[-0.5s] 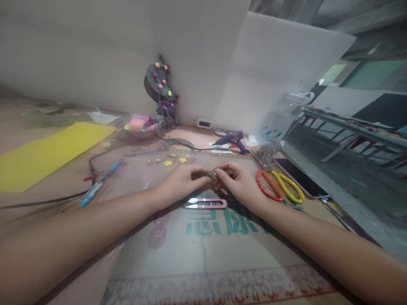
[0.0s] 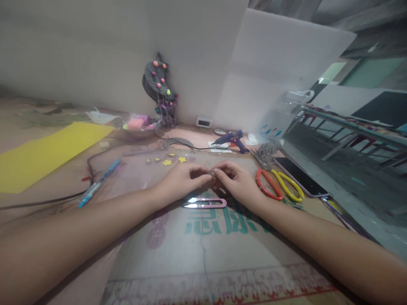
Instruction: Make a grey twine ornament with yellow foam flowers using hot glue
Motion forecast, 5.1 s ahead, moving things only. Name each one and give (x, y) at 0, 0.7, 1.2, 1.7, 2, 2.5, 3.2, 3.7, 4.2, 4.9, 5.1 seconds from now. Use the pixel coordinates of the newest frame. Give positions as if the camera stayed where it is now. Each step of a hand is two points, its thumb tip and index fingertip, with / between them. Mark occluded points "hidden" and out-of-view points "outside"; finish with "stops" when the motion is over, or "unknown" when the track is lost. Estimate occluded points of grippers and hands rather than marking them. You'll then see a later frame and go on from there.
left hand: (211, 177)/(214, 180) (207, 173)/(209, 177) (208, 175)/(210, 175) (207, 171)/(209, 175) (208, 170)/(209, 174) (206, 170)/(208, 174) (206, 171)/(209, 174) (207, 171)/(209, 174) (208, 173)/(210, 177) (203, 167)/(203, 171) (201, 164)/(201, 172)

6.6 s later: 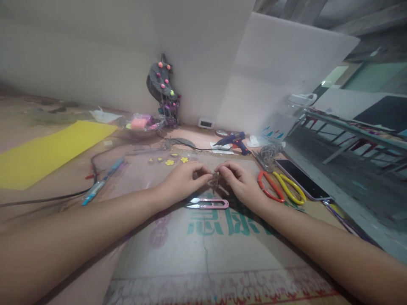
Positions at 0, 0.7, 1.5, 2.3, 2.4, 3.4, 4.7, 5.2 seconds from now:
right hand: (220, 169)/(216, 173) (222, 168)/(226, 173) (225, 174)/(221, 173) (218, 174)/(215, 177) (219, 174)/(215, 177) (232, 167)/(234, 172) (219, 173)/(216, 176) (221, 171)/(215, 175)

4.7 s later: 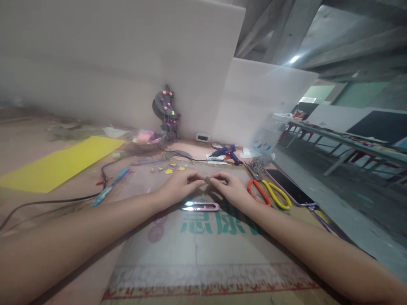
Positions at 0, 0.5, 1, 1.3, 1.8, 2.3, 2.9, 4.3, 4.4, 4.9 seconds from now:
left hand: (204, 181)/(204, 184) (203, 181)/(202, 185) (204, 184)/(202, 187) (204, 186)/(202, 189) (203, 184)/(202, 187) (204, 185)/(202, 189) (205, 180)/(205, 185) (197, 169)/(199, 177) (197, 171)/(196, 181) (201, 182)/(201, 186)

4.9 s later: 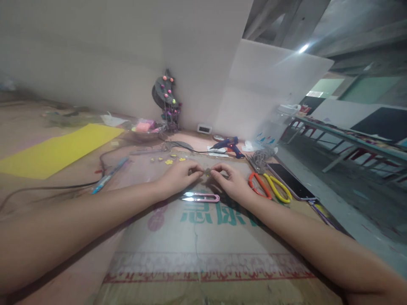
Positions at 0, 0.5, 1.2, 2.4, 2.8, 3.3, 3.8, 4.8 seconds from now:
right hand: (212, 172)/(211, 174) (212, 171)/(210, 174) (210, 172)/(210, 176) (220, 162)/(222, 168) (218, 163)/(221, 171) (215, 166)/(218, 172) (212, 171)/(211, 174) (239, 156)/(241, 147)

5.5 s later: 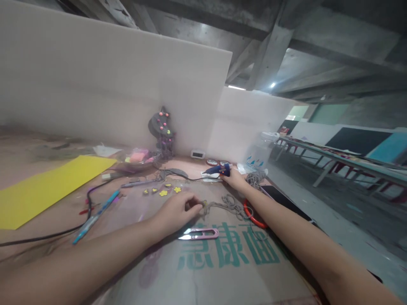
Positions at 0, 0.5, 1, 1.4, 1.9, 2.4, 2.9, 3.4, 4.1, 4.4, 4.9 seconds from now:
small grey twine coil with trailing strand: (205, 206) (203, 201) (201, 199) stops
blue hot glue gun: (219, 170) (235, 166) (235, 200) (231, 205) stops
right hand: (221, 177)/(223, 173) (230, 172)/(228, 172) (229, 203)/(230, 204) (224, 210)/(228, 210) (224, 212)/(228, 212) (224, 212)/(229, 214) (224, 211)/(232, 215) (223, 210)/(231, 214) stops

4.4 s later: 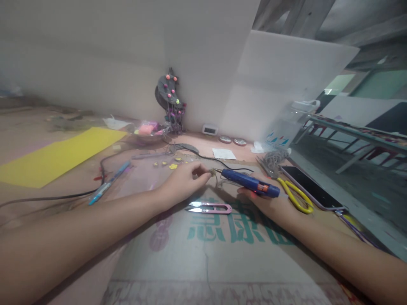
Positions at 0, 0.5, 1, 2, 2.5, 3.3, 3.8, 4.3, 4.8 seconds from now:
blue hot glue gun: (249, 182) (249, 183) (248, 182) (255, 171) (252, 159) (239, 145) stops
left hand: (209, 174)/(206, 178) (209, 174)/(207, 178) (209, 173)/(207, 178) (210, 173)/(207, 177) (210, 178)/(207, 182) (210, 177)/(208, 181) (209, 173)/(208, 177) (211, 178)/(209, 182) (213, 181)/(211, 186)
right hand: (240, 187)/(246, 190) (239, 187)/(246, 190) (239, 188)/(245, 191) (246, 177)/(246, 178) (248, 163)/(248, 160) (243, 158)/(248, 150) (216, 180)/(222, 174) (225, 176)/(222, 180) (222, 176)/(220, 180)

